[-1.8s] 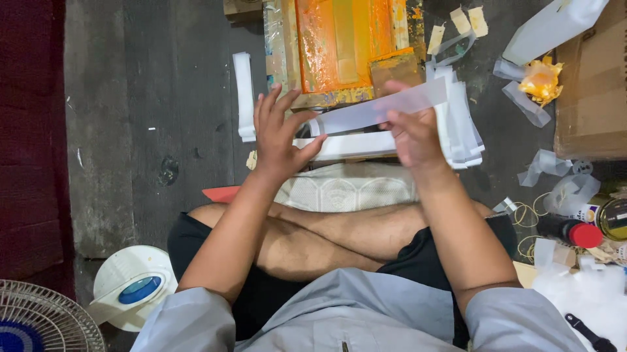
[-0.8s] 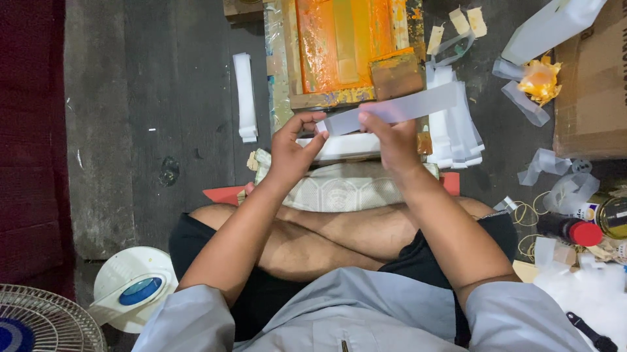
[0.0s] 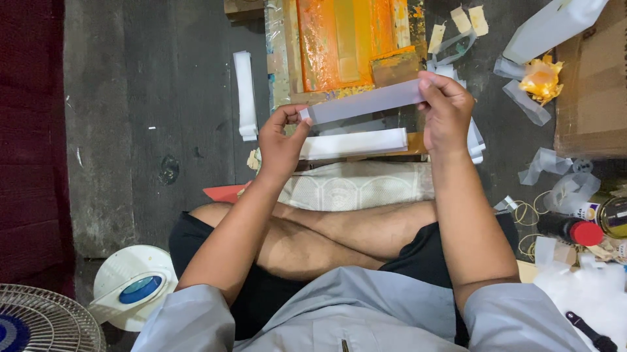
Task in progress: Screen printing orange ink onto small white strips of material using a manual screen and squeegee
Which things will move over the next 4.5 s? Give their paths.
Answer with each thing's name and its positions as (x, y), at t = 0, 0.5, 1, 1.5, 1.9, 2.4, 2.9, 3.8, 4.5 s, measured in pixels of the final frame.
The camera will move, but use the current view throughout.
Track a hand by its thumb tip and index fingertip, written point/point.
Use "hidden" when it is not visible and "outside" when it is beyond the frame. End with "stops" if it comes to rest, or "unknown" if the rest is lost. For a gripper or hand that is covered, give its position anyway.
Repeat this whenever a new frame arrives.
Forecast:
translucent white strip: (362, 104) (358, 100) (355, 96) (362, 94) (357, 99) (326, 126) (309, 133) (345, 62) (342, 65)
wooden printing screen with orange ink: (350, 32) (350, 32) (350, 32) (350, 32) (350, 32) (350, 32) (334, 28) outside outside
wooden squeegee: (396, 67) (396, 67) (396, 67) (396, 67) (396, 67) (396, 67) (388, 73) outside outside
left hand: (308, 121)/(305, 108) (298, 117)/(301, 111) (294, 116)/(300, 116) (290, 122)/(301, 107) (306, 117)/(298, 109) (297, 148)/(300, 127) (271, 139)/(278, 125) (337, 98)/(332, 77) (350, 93)/(337, 74)
right hand: (423, 82)/(424, 75) (416, 84)/(418, 73) (418, 83)/(419, 73) (417, 83)/(424, 74) (409, 89)/(420, 78) (383, 120)/(405, 67) (380, 105)/(371, 59) (394, 1)/outside (389, 3)/outside

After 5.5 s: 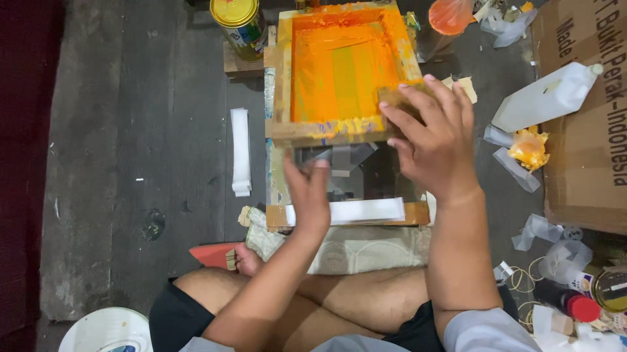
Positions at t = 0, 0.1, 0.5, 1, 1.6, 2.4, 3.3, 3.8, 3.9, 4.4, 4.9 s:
wooden printing screen with orange ink: (345, 73) (345, 78) (345, 91) stops
wooden squeegee: (406, 101) (401, 116) (389, 144) (388, 144) (384, 83) (357, 139) (344, 79) (356, 144) (357, 143) (350, 68) (347, 99)
left hand: (327, 158)/(289, 147) (305, 155)/(262, 139) (322, 155)/(280, 134) (302, 163)/(283, 147) (303, 174)/(284, 143) (303, 178)/(283, 141) stops
right hand: (383, 135)/(383, 108) (388, 151)/(382, 114) (383, 173)/(366, 125) (377, 175)/(360, 130) (369, 103)/(362, 99) (343, 157)/(343, 156) (329, 89)/(325, 87) (340, 162)/(339, 158) (342, 162)/(342, 159) (335, 82)/(333, 73) (336, 113)/(326, 92)

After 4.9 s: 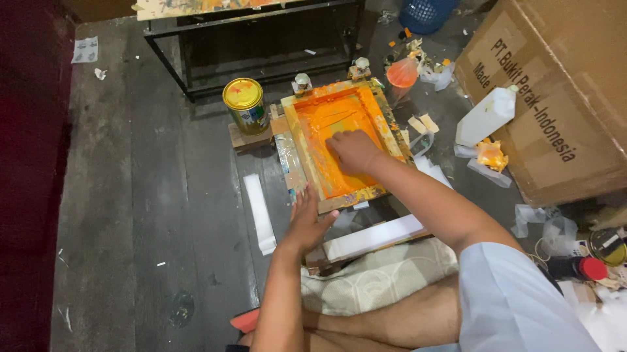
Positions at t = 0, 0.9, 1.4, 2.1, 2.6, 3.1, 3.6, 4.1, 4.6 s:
wooden squeegee: (342, 148) (334, 128) (351, 169) (335, 133) (348, 169) (347, 153) (335, 152) (364, 191) (339, 139)
right hand: (343, 157)/(330, 143) (330, 138)/(323, 129) (352, 179)/(343, 172) (332, 140)/(326, 138) (340, 173)/(338, 172) (344, 164)/(342, 158) (335, 159)/(324, 152) (367, 196)/(351, 184) (338, 150)/(326, 134)

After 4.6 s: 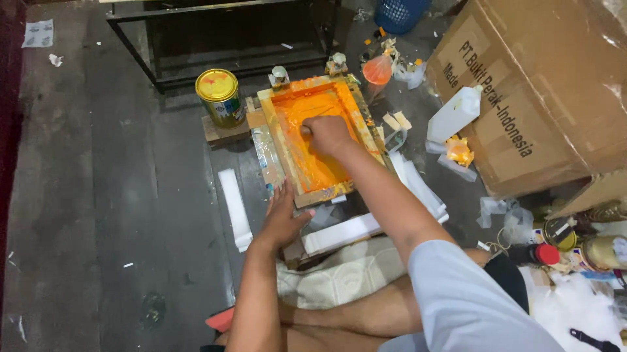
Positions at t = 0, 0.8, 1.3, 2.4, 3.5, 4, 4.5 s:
wooden printing screen with orange ink: (318, 137) (318, 137) (319, 138) (334, 127) (339, 139) (340, 145) (340, 145)
wooden squeegee: (315, 132) (394, 167) (388, 165) (414, 140) (401, 162) (395, 173) (395, 173)
left hand: (314, 212)/(287, 179) (311, 215)/(288, 183) (307, 212)/(291, 189) (354, 207)/(347, 201) (307, 229)/(315, 222) (302, 226)/(298, 220) (316, 226)/(314, 221)
right hand: (315, 143)/(302, 127) (396, 181)/(379, 162) (376, 195)/(364, 168) (385, 168)/(389, 151) (376, 186)/(377, 165) (360, 233)/(352, 191) (331, 224)/(333, 218)

